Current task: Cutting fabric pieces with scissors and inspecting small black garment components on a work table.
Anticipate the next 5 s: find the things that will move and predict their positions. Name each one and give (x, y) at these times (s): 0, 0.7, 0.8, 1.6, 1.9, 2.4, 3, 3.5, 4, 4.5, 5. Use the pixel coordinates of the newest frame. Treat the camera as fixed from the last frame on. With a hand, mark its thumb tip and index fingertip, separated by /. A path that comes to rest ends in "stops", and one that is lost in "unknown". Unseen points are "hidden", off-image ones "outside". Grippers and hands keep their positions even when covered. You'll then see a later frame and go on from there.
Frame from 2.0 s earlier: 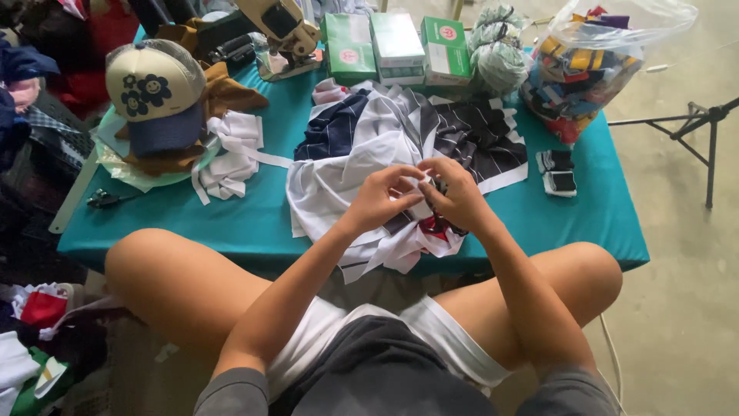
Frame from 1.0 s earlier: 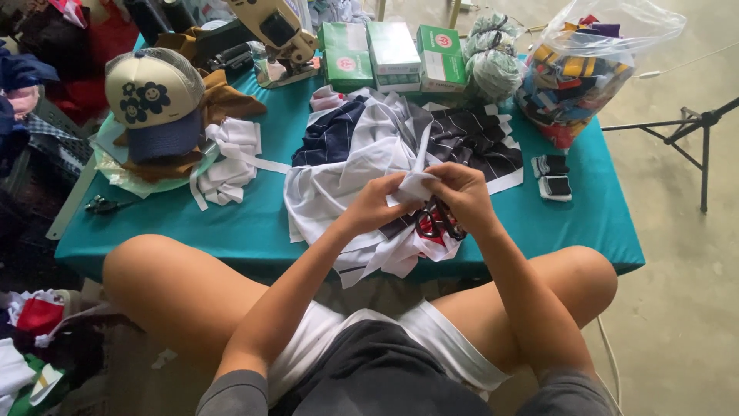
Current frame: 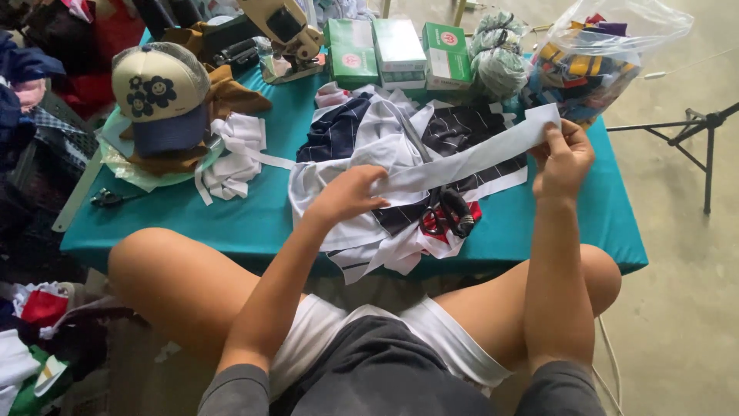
black and white fabric strip: (468, 161) (422, 186) (424, 191) (416, 178) (414, 183) (411, 174) (415, 183) (425, 175) (429, 172) (435, 159) (430, 157)
left hand: (388, 204)/(388, 178) (418, 211)/(419, 179) (421, 207)/(422, 192) (415, 175)/(409, 171) (415, 178)/(408, 173) (414, 183)/(408, 175) (406, 186)/(416, 179) (416, 173)/(421, 171) (434, 172)/(433, 161) (440, 167)/(435, 164) (433, 162)/(427, 163)
right hand: (550, 126)/(553, 123) (428, 186)/(427, 174) (428, 187)/(425, 176) (425, 178)/(426, 164) (419, 182)/(423, 167) (420, 183)/(422, 169) (426, 181)/(420, 171) (425, 181)/(421, 162) (437, 180)/(433, 173) (447, 171)/(441, 165) (437, 167)/(439, 161)

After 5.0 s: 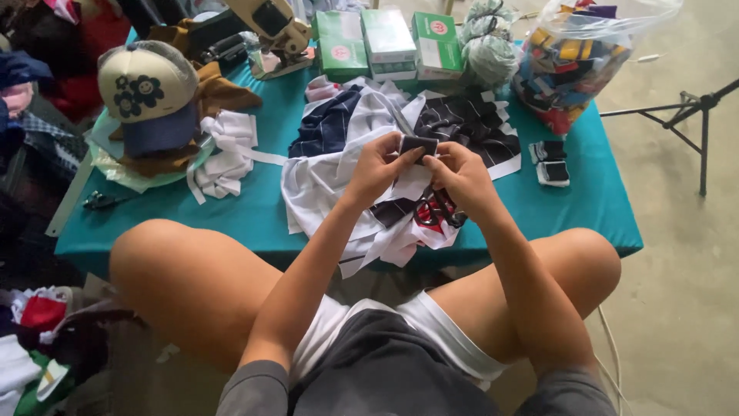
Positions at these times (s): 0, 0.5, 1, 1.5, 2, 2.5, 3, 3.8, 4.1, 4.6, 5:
black and white fabric strip: (418, 148) (426, 143) (430, 148) (419, 143) (423, 140) (422, 139) (421, 136) (429, 129) (430, 127) (423, 131) (415, 137)
left hand: (421, 153)/(416, 154) (428, 147)/(427, 134) (410, 140)/(424, 121) (412, 140)/(411, 115) (414, 131)/(416, 140) (419, 136)/(423, 138) (418, 134)/(419, 132) (416, 128)/(411, 107) (425, 137)/(412, 100) (409, 132)/(409, 127) (413, 139)/(412, 139)
right hand: (426, 158)/(427, 152) (432, 151)/(428, 140) (449, 151)/(439, 138) (445, 139)/(438, 120) (430, 141)/(423, 143) (432, 139)/(427, 136) (430, 138)/(426, 135) (436, 136)/(430, 133) (439, 134)/(432, 132) (435, 131)/(422, 135) (429, 140)/(421, 140)

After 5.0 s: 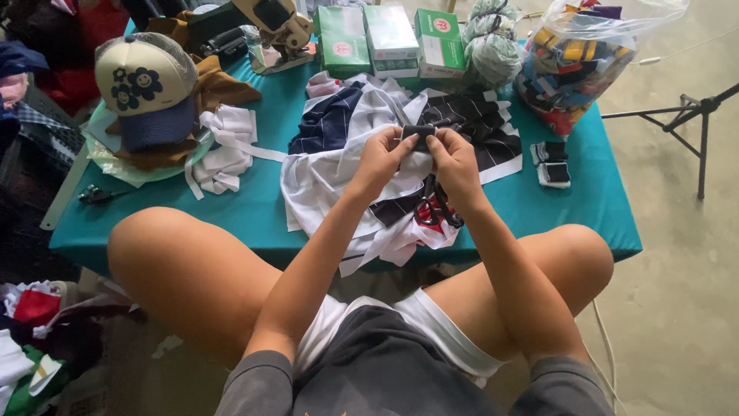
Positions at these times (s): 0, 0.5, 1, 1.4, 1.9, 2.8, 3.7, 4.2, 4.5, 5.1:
black and white fabric strip: (418, 135) (419, 130) (414, 132) (417, 132) (417, 133) (420, 138) (415, 135) (422, 137) (411, 138) (406, 153)
left hand: (416, 138)/(415, 137) (417, 130)/(417, 128) (412, 129)/(413, 130) (413, 130)/(414, 128) (414, 132)/(413, 130) (402, 126)/(408, 112) (412, 126)/(420, 129) (415, 134)/(415, 136) (407, 144)/(405, 141) (395, 147)/(407, 134)
right hand: (432, 138)/(424, 139) (428, 137)/(421, 137) (418, 142)/(414, 137) (420, 140)/(415, 142) (417, 139)/(412, 138) (433, 135)/(428, 123) (412, 151)/(442, 111) (428, 137)/(424, 138) (417, 138)/(414, 137) (427, 144)/(417, 137)

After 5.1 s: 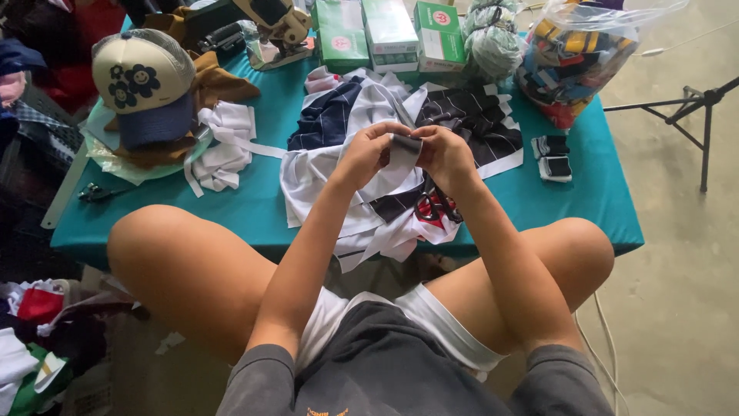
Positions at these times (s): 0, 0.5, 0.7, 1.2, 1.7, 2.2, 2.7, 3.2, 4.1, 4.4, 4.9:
black and white fabric strip: (405, 148) (416, 137) (415, 132) (415, 129) (410, 138) (417, 139) (416, 125) (422, 132) (439, 125) (422, 129) (418, 137)
left hand: (395, 142)/(406, 129) (411, 138)/(412, 134) (408, 133)/(411, 126) (410, 135)/(410, 125) (396, 131)/(406, 119) (413, 126)/(423, 123) (410, 115)/(417, 113) (421, 121)/(423, 122) (435, 138)/(432, 121) (418, 132)/(417, 126) (400, 129)/(414, 116)
right hand: (426, 138)/(416, 132) (420, 138)/(425, 123) (418, 136)/(418, 127) (418, 137)/(415, 131) (427, 134)/(418, 121) (420, 136)/(422, 120) (422, 156)/(465, 104) (434, 135)/(422, 130) (451, 126)/(440, 126) (432, 132)/(427, 126) (442, 129)/(431, 117)

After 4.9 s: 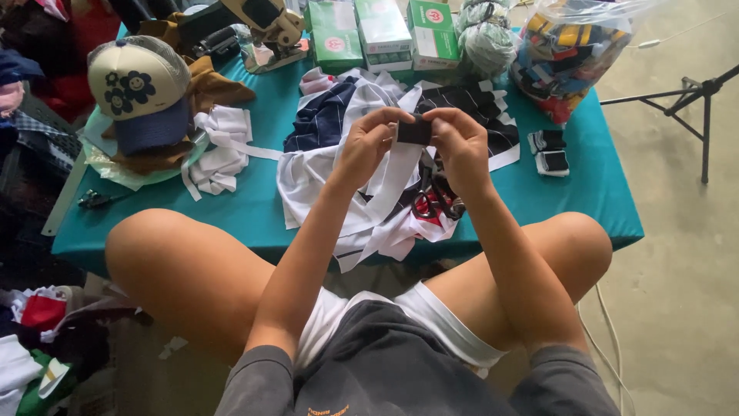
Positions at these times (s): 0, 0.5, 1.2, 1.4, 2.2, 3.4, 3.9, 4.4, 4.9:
black and white fabric strip: (412, 134) (409, 127) (410, 123) (407, 126) (489, 103) (436, 135) (429, 124) (427, 136) (427, 139)
left hand: (394, 127)/(408, 114) (405, 119)/(413, 120) (407, 118)/(413, 117) (403, 115)/(407, 116) (430, 143)/(427, 148) (438, 142)/(440, 128) (421, 124)/(425, 116) (413, 134)/(427, 116) (409, 120)/(419, 108)
right hand: (436, 126)/(425, 114) (433, 126)/(450, 91) (417, 137)/(442, 97) (423, 127)/(415, 127) (537, 80)/(536, 77) (446, 134)/(438, 130) (440, 131)/(436, 119) (455, 128)/(439, 117) (439, 138)/(439, 125)

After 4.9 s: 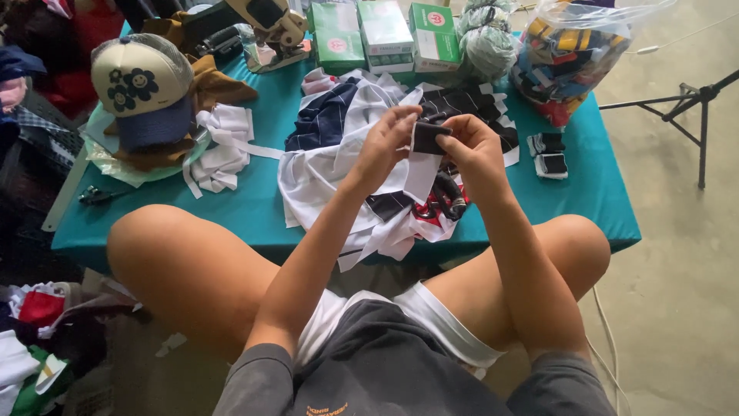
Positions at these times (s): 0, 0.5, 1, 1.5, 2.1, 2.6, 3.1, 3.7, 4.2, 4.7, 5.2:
black and white fabric strip: (428, 140) (421, 132) (415, 128) (435, 127) (425, 128) (428, 140) (416, 133) (413, 123) (417, 126) stops
left hand: (411, 120)/(420, 109) (412, 119)/(420, 120) (406, 116)/(416, 116) (431, 133)/(433, 125) (414, 136)/(414, 123) (421, 136)/(418, 118) (420, 140)/(416, 135) (404, 124)/(413, 116) (409, 130)/(415, 122) (398, 128)/(412, 113) (413, 132)/(415, 129)
right hand: (440, 138)/(440, 126) (433, 130)/(448, 105) (438, 139)/(459, 101) (439, 135)/(435, 132) (435, 141)/(429, 129) (440, 138)/(438, 122) (427, 140)/(425, 131) (420, 139)/(456, 101) (425, 133)/(421, 128) (436, 128)/(426, 113) (432, 129)/(432, 101)

